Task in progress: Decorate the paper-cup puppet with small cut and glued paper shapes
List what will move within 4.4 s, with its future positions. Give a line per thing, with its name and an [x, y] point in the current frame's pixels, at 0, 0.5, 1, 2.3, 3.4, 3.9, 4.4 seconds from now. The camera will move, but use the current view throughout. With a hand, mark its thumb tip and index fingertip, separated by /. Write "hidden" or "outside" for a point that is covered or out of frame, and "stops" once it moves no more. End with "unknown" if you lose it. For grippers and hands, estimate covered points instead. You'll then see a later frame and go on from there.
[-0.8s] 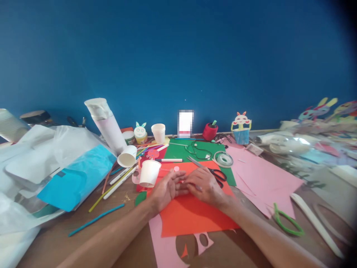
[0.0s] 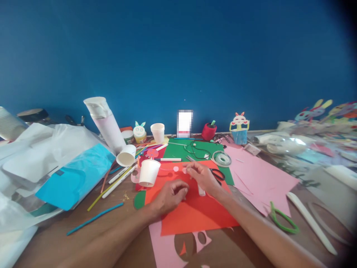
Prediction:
white paper-cup puppet with red face: [148, 172] [148, 172] [148, 172] [165, 161] [177, 189] [181, 195] [183, 197]
small pink paper circle: [185, 170] [176, 170] [171, 171] [191, 160] [194, 163] [185, 168] [183, 169]
left hand: [187, 190]/[191, 192] [187, 192]/[192, 197] [186, 193]/[194, 197] [174, 171]/[178, 167] [172, 169]/[176, 166] [176, 174]/[180, 172] [176, 170]/[179, 168]
right hand: [189, 169]/[187, 172] [180, 170]/[178, 173] [174, 170]/[174, 172] [196, 159]/[195, 162] [197, 161]/[197, 164] [189, 166]/[189, 168] [187, 167]/[185, 170]

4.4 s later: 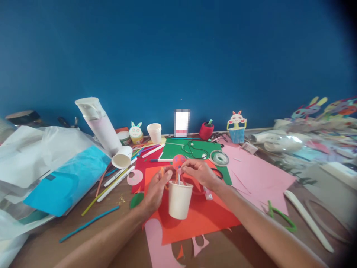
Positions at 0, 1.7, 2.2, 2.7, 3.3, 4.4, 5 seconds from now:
white paper-cup puppet with red face: [180, 199] hidden [182, 202] [180, 202] [179, 202] [181, 208] [182, 210]

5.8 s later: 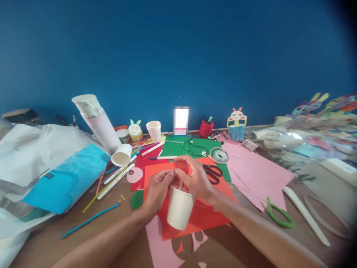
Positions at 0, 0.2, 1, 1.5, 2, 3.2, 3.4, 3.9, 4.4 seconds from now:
white paper-cup puppet with red face: [180, 208] [180, 211] [180, 214] [182, 213] [181, 214] [162, 176] [165, 180] [171, 189] [172, 191]
small pink paper circle: hidden hidden hidden hidden hidden [146, 155] [152, 156] [161, 162] [162, 164]
left hand: [174, 173]/[178, 175] [175, 173]/[179, 175] [176, 174]/[180, 178] [176, 174]/[180, 180] [178, 176]/[180, 184] [151, 154]/[153, 155] [156, 157]/[159, 157] [164, 162]/[168, 162] [166, 164]/[169, 167]
right hand: [179, 169]/[176, 162] [179, 169]/[177, 158] [179, 170]/[178, 156] [179, 170]/[178, 156] [179, 171]/[178, 157] [185, 159]/[187, 162] [185, 156]/[183, 162] [180, 162]/[179, 168] [179, 163]/[178, 168]

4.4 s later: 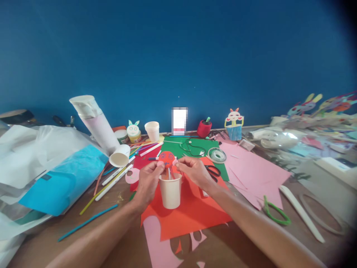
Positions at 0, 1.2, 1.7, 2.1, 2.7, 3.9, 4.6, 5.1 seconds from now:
white paper-cup puppet with red face: [171, 191] [172, 194] [173, 195] [173, 195] [173, 196] [171, 198] [173, 199] [174, 199]
left hand: [164, 164]/[167, 167] [166, 166]/[167, 171] [167, 167]/[170, 170] [168, 167]/[172, 168] [168, 167]/[174, 167] [170, 167]/[170, 172] [169, 168]/[171, 173] [169, 166]/[175, 170]

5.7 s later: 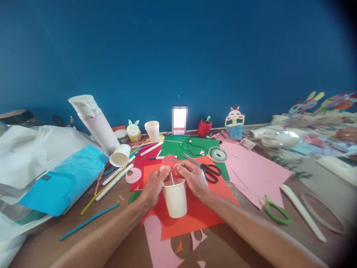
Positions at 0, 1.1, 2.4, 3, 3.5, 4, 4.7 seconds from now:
white paper-cup puppet with red face: [175, 199] [175, 195] [171, 197] [171, 198] [172, 198] [171, 195] [173, 186]
roll of clear tape: [218, 155] [218, 155] [218, 155] [218, 155] [218, 154] [218, 151] [190, 158]
left hand: [170, 167]/[175, 169] [168, 165]/[170, 168] [166, 165]/[168, 167] [167, 166]/[169, 170] [169, 167]/[169, 171] [166, 166]/[166, 168] [162, 163]/[165, 163]
right hand: [177, 166]/[177, 171] [181, 162]/[177, 163] [212, 142]/[210, 142] [220, 144]/[218, 145] [220, 151]/[218, 148] [216, 152]/[215, 141] [191, 164]/[189, 146]

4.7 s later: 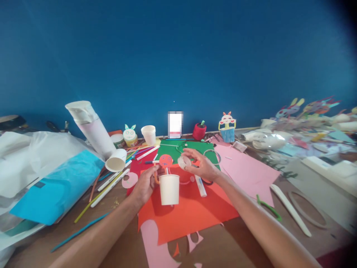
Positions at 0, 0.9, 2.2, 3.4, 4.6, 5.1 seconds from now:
roll of clear tape: [185, 162] [183, 164] [172, 172] [178, 174] [179, 179] [175, 173]
left hand: [159, 167]/[162, 166] [152, 167]/[153, 162] [166, 175]/[170, 166] [169, 178]/[172, 169] [171, 181]/[171, 180] [166, 175]/[168, 173]
right hand: [186, 168]/[184, 150] [185, 170]/[181, 151] [177, 175]/[174, 165] [177, 180]/[175, 172] [174, 186]/[172, 177] [176, 175]/[174, 170]

